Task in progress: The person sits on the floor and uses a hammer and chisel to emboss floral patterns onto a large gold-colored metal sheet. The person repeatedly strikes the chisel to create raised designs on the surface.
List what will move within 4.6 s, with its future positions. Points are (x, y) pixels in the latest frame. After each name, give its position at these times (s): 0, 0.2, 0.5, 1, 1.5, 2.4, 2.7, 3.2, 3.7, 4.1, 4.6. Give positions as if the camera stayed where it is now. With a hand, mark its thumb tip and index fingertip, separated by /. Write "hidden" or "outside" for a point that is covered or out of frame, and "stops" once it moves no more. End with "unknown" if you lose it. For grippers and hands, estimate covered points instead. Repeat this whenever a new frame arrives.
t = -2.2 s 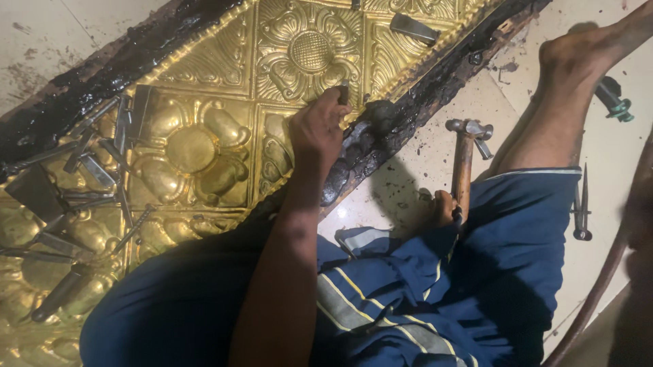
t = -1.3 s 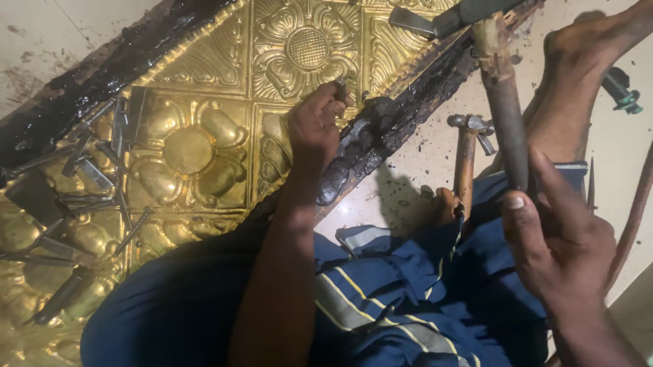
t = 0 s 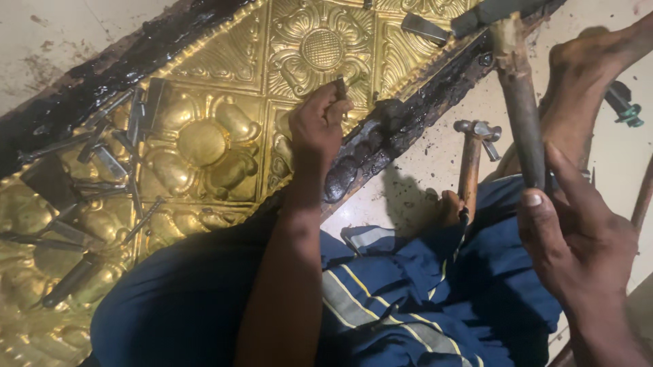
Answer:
cross-peen hammer with dark wooden handle: (518, 92) (528, 81) (540, 95) (561, 116) (388, 200) (415, 212) (412, 211) (407, 209) stops
flat steel chisel: (340, 89) (344, 91) (349, 91) (319, 77) (132, 196) (136, 205) stops
left hand: (345, 101)/(345, 97) (345, 100)/(345, 95) (349, 101)/(346, 98) (337, 88)/(333, 81) (146, 181)/(125, 176) (107, 167)/(106, 157) outside (32, 231)/(15, 222) (84, 171)/(72, 159) (89, 172)/(77, 156) outside
right hand: (532, 197)/(555, 153) (545, 185)/(568, 138) (492, 96)/(502, 50) (551, 219)/(574, 175) (405, 239)/(398, 218) (434, 257)/(424, 235) (429, 254)/(418, 232) stops

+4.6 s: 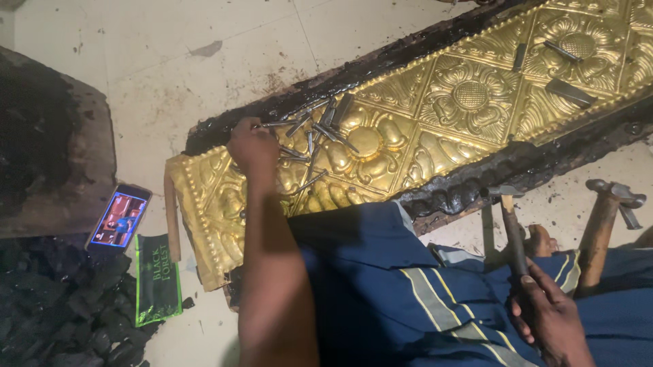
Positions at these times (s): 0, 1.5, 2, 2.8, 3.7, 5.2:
cross-peen hammer with dark wooden handle: (514, 236) (517, 238) (526, 238) (472, 205) outside (532, 206)
round steel punch: hidden (323, 124) (410, 165) (419, 168) (422, 171) (421, 161)
left hand: (260, 128)/(258, 120) (338, 133)/(329, 113) (414, 166)/(415, 157) (418, 168)/(427, 165) (421, 170)/(425, 168) (421, 167)/(425, 159)
right hand: (525, 277)/(523, 260) (526, 277)/(525, 263) (528, 294)/(534, 275) (491, 254)/(498, 232) (603, 270)/(616, 243) (534, 272)/(540, 250)

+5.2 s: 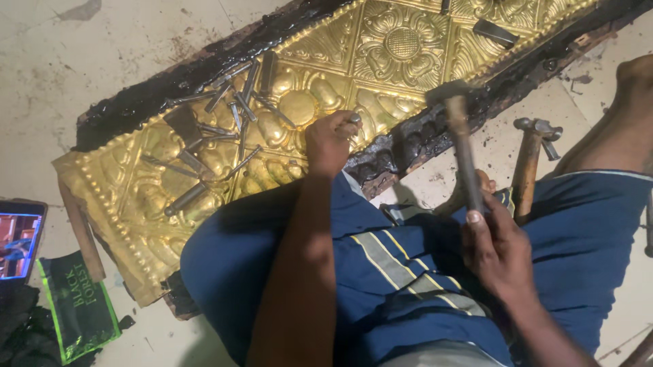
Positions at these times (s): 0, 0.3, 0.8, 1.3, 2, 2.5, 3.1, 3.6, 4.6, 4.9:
cross-peen hammer with dark wooden handle: (464, 153) (453, 152) (410, 174) (445, 157) (551, 153) (411, 169) (478, 171) (459, 166) (554, 143) (444, 156)
round steel punch: (352, 120) (351, 121) (352, 126) (351, 123) (360, 129) (362, 133) (365, 132) (371, 137) (361, 125) (350, 104)
left hand: (353, 126)/(357, 118) (352, 125)/(356, 120) (350, 128)/(358, 121) (348, 124)/(354, 117) (349, 131)/(362, 121) (344, 136)/(366, 129) (352, 135)/(364, 131) (361, 147)/(367, 136) (354, 130)/(360, 121) (350, 114)/(352, 103)
right hand: (471, 218)/(474, 195) (464, 217)/(466, 191) (419, 206)/(427, 182) (457, 217)/(461, 193) (484, 214)/(490, 188) (427, 216)/(431, 192) (463, 217)/(462, 210) (453, 219)/(454, 204) (508, 213)/(502, 198) (449, 219)/(451, 201)

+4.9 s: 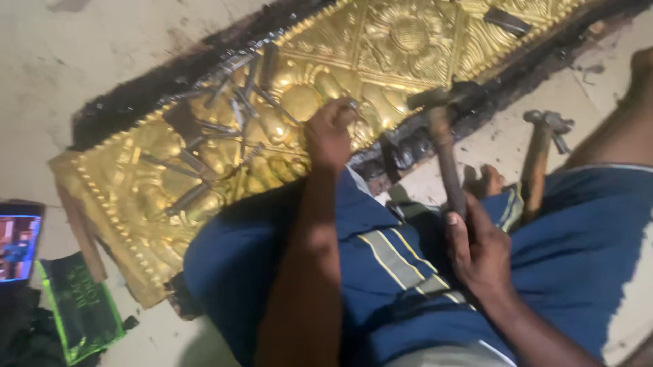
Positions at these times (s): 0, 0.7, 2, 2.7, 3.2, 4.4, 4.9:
cross-peen hammer with dark wooden handle: (447, 158) (461, 153) (560, 157) (454, 165) (453, 176) (462, 169) (428, 175)
round steel punch: (350, 106) (365, 116) (371, 126) (376, 99) (380, 124) (384, 131) (383, 131)
left hand: (350, 116)/(352, 105) (361, 118)/(369, 113) (363, 125)/(374, 126) (372, 105)/(378, 94) (377, 128)/(382, 122) (383, 133)/(387, 129) (380, 128)/(384, 127)
right hand: (454, 222)/(454, 204) (474, 218)/(476, 188) (501, 211)/(512, 184) (452, 222)/(459, 200) (462, 229)/(462, 212) (462, 222)/(463, 201) (440, 220)/(447, 197)

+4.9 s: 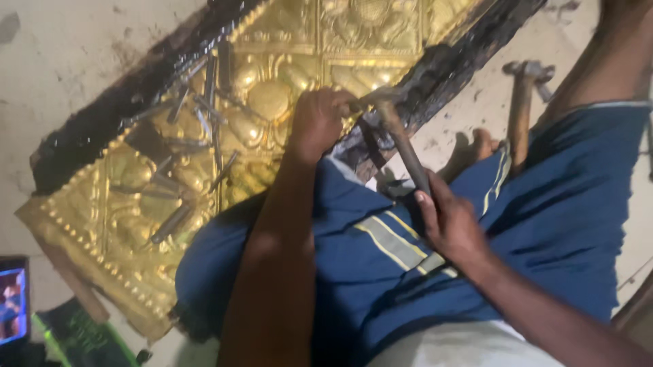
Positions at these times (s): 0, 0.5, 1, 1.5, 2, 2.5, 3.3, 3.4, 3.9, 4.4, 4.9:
cross-peen hammer with dark wooden handle: (404, 148) (426, 136) (511, 144) (451, 138) (438, 149) (502, 94) (400, 140) (451, 110) (470, 131) (437, 138) (426, 150)
round steel punch: (352, 107) (355, 115) (358, 119) (355, 121) (333, 99) (337, 102) (341, 111) (345, 103) (349, 113) (351, 118) (350, 129)
left hand: (349, 105)/(352, 103) (350, 114)/(358, 109) (349, 126)/(353, 123) (345, 117)/(359, 111) (330, 100)/(335, 91) (335, 104)/(342, 95) (334, 105)/(347, 103) (339, 109)/(349, 108) (338, 113)/(349, 108) (338, 116)/(351, 113) (353, 115)/(357, 115)
right hand: (423, 193)/(428, 167) (436, 186)/(437, 172) (465, 207)/(468, 197) (451, 195)/(458, 175) (445, 197)/(447, 180) (498, 170)/(501, 142) (427, 179)/(431, 157) (461, 188)/(466, 162) (457, 186)/(460, 163) (442, 195)/(443, 179) (440, 187)/(447, 167)

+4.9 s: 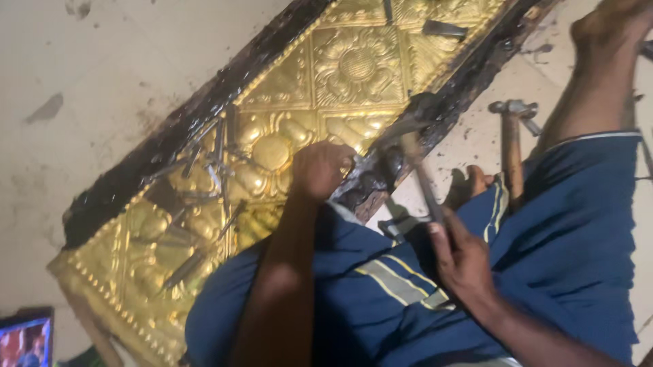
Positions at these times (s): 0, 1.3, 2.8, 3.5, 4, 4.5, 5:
cross-peen hammer with dark wooden handle: (422, 178) (483, 90) (576, 88) (447, 139) (449, 125) (481, 113) (521, 98)
round steel punch: (350, 159) (341, 101) (377, 99) (383, 94) (383, 101) (390, 97) (389, 95)
left hand: (352, 146)/(356, 146) (344, 111)/(343, 98) (370, 93)/(380, 98) (376, 93)/(382, 99) (378, 100)/(384, 99) (383, 99)/(390, 94) (384, 96)/(388, 97)
right hand: (437, 214)/(444, 194) (478, 155)/(485, 140) (543, 162)/(546, 139) (476, 172)/(478, 169) (474, 177)/(480, 154) (558, 177)/(532, 172) (484, 167)/(489, 145)

